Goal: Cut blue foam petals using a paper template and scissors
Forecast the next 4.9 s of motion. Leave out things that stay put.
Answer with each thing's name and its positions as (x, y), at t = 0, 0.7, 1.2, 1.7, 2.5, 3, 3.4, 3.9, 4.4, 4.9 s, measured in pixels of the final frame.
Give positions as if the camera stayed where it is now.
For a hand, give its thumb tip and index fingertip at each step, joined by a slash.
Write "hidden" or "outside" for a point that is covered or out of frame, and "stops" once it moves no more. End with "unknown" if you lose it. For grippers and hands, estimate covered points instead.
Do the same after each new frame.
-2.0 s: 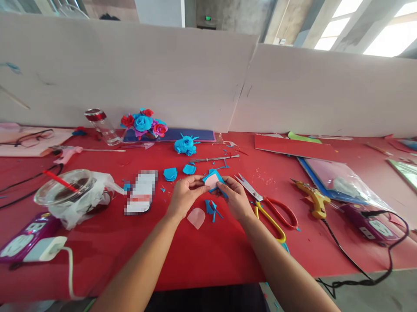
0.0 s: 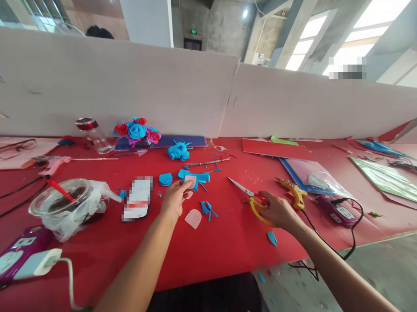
scissors with yellow and red handles: (255, 200) (240, 227) (239, 229) hidden hidden (266, 239) (264, 242) (260, 243) (250, 205) (247, 244)
pink paper petal template: (190, 182) (212, 176) (215, 183) (218, 186) (216, 201) (217, 203) (216, 205) (215, 205) (223, 209) (196, 188)
blue foam piece: (194, 179) (217, 171) (220, 177) (222, 180) (218, 198) (219, 200) (217, 203) (216, 205) (223, 206) (198, 185)
left hand: (194, 181)/(191, 182) (215, 177)/(209, 176) (216, 184)/(213, 183) (219, 186)/(216, 186) (218, 200)/(216, 197) (218, 203)/(213, 201) (216, 204)/(213, 201) (215, 205)/(209, 201) (228, 209)/(227, 206) (201, 185)/(197, 185)
right hand: (262, 208)/(257, 193) (228, 233)/(220, 218) (229, 227)/(221, 218) unknown

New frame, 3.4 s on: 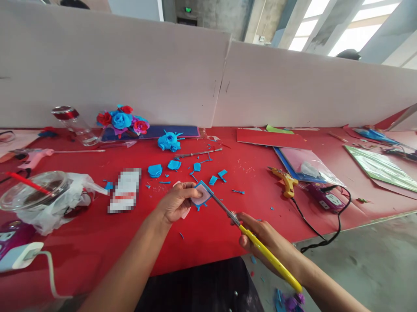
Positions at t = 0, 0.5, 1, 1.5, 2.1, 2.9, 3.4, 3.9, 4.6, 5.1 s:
scissors with yellow and red handles: (244, 231) (243, 231) (232, 194) (228, 233) (222, 227) (222, 230) (225, 232) (234, 225) (230, 229) (230, 231)
pink paper petal template: (201, 195) (201, 195) (208, 198) (182, 178) (188, 190) (190, 193) (188, 196) (189, 196) (189, 201) (189, 202)
blue foam piece: (202, 192) (202, 195) (208, 196) (184, 175) (190, 188) (190, 190) (187, 193) (188, 194) (187, 198) (187, 199)
left hand: (201, 194)/(198, 191) (201, 195)/(195, 191) (213, 199)/(213, 196) (186, 176)/(183, 176) (195, 186)/(192, 187) (194, 189)/(193, 188) (194, 193)/(192, 192) (195, 194)/(193, 192) (195, 200)/(193, 197) (194, 203)/(194, 202)
right hand: (236, 238)/(234, 232) (231, 242)/(235, 237) (214, 195)/(221, 189) (223, 238)/(214, 223) (222, 228)/(208, 228) (219, 227)/(209, 228) (218, 234)/(214, 239) (230, 229)/(221, 220) (224, 241)/(219, 235) (223, 240)/(217, 233)

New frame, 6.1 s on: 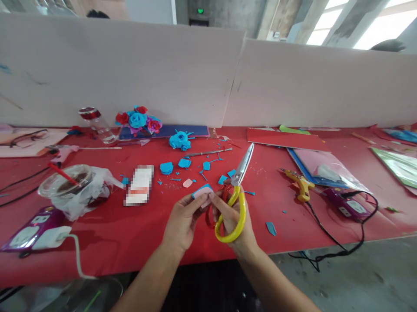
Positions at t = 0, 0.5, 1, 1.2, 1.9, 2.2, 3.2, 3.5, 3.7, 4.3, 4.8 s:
scissors with yellow and red handles: (235, 194) (232, 233) (233, 235) (233, 235) (236, 238) (243, 221) (258, 189) stops
pink paper petal template: (204, 196) (199, 193) (198, 196) (199, 198) (199, 200) (197, 202) (184, 168) (191, 171) (190, 172) (183, 179) hidden
blue foam piece: (203, 191) (197, 190) (196, 193) (197, 194) (197, 196) (196, 198) (188, 170) (194, 170) (193, 169) (199, 171) (195, 168)
left hand: (206, 195)/(207, 194) (201, 190)/(200, 188) (203, 193)/(202, 190) (204, 195)/(203, 192) (203, 197)/(204, 197) (202, 201)/(203, 197) (190, 169)/(192, 168) (189, 173)/(188, 166) (188, 173)/(188, 169) (183, 181)/(188, 173) (195, 173)/(193, 170)
right hand: (212, 189)/(221, 186) (228, 250)/(219, 220) (234, 244)/(223, 224) (232, 244)/(221, 225) (233, 245)/(220, 229) unknown

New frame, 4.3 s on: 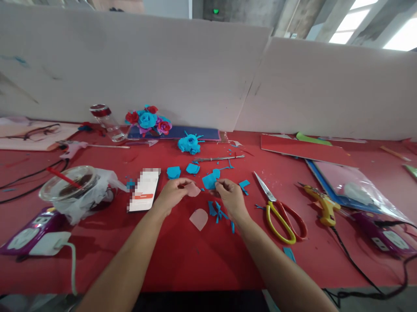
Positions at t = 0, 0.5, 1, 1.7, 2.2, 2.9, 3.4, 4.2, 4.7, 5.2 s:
blue foam piece: (210, 181) (206, 178) (206, 182) (208, 182) (205, 184) (207, 183) (205, 183) (222, 172) (212, 176) (204, 182)
blue foam petal: hidden hidden hidden hidden hidden hidden hidden (169, 159) (193, 168) (193, 168)
left hand: (192, 191)/(197, 182) (206, 185)/(203, 181) (202, 183)/(201, 181) (207, 188)/(208, 187) (202, 188)/(205, 191) (205, 187)/(206, 186) (207, 187)/(208, 186) (169, 163)/(166, 156) (192, 171)/(194, 171) (205, 184)/(203, 184)
right hand: (215, 183)/(213, 185) (210, 186)/(207, 184) (212, 185)/(209, 183) (211, 185)/(208, 188) (207, 192)/(205, 191) (209, 189)/(209, 191) (209, 189)/(209, 190) (227, 176)/(227, 179) (218, 182)/(219, 185) (213, 185)/(214, 189)

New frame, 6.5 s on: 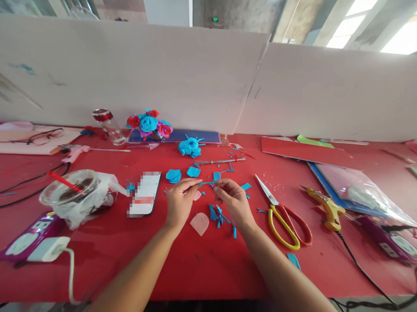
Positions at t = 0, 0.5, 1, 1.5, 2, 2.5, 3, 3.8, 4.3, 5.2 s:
scissors with yellow and red handles: (279, 211) (279, 211) (279, 211) (279, 211) (279, 212) (284, 217) (214, 244) (217, 244) (223, 240) (241, 230)
blue foam piece: (207, 183) (210, 187) (213, 186) (214, 186) (193, 177) (192, 174) (190, 173) (190, 174) (199, 183) (197, 181)
left hand: (201, 184)/(203, 180) (206, 185)/(208, 183) (208, 188)/(210, 187) (212, 191)/(209, 185) (193, 180)/(192, 180) (189, 180)/(189, 179) (188, 179)/(189, 174) (188, 180)/(190, 174) (197, 187)/(195, 185) (194, 181)/(192, 178)
right hand: (215, 187)/(216, 185) (216, 185)/(218, 186) (218, 185)/(220, 184) (216, 187)/(217, 186) (281, 217)/(286, 207) (269, 233)/(271, 203) (220, 254)/(205, 241) (224, 254)/(206, 239) (234, 237)/(212, 236) (243, 225)/(232, 236)

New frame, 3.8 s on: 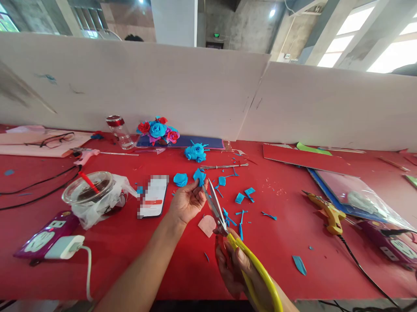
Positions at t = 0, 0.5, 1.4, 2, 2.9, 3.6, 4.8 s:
scissors with yellow and red handles: (231, 240) (239, 233) (253, 227) (262, 228) (289, 204) stops
blue foam piece: (199, 177) (208, 186) (206, 184) (205, 180) (210, 179) (214, 181) (216, 184)
left hand: (198, 182)/(199, 177) (206, 190)/(205, 187) (204, 184)/(202, 181) (204, 182)/(202, 180) (206, 184)/(210, 177) (211, 189)/(217, 181) (210, 186)/(211, 185)
right hand: (236, 251)/(217, 239) (247, 232)/(224, 234) (253, 224)/(242, 236) (265, 227)/(244, 225) (209, 184)/(206, 185) (215, 187)/(213, 188) (218, 191)/(218, 193)

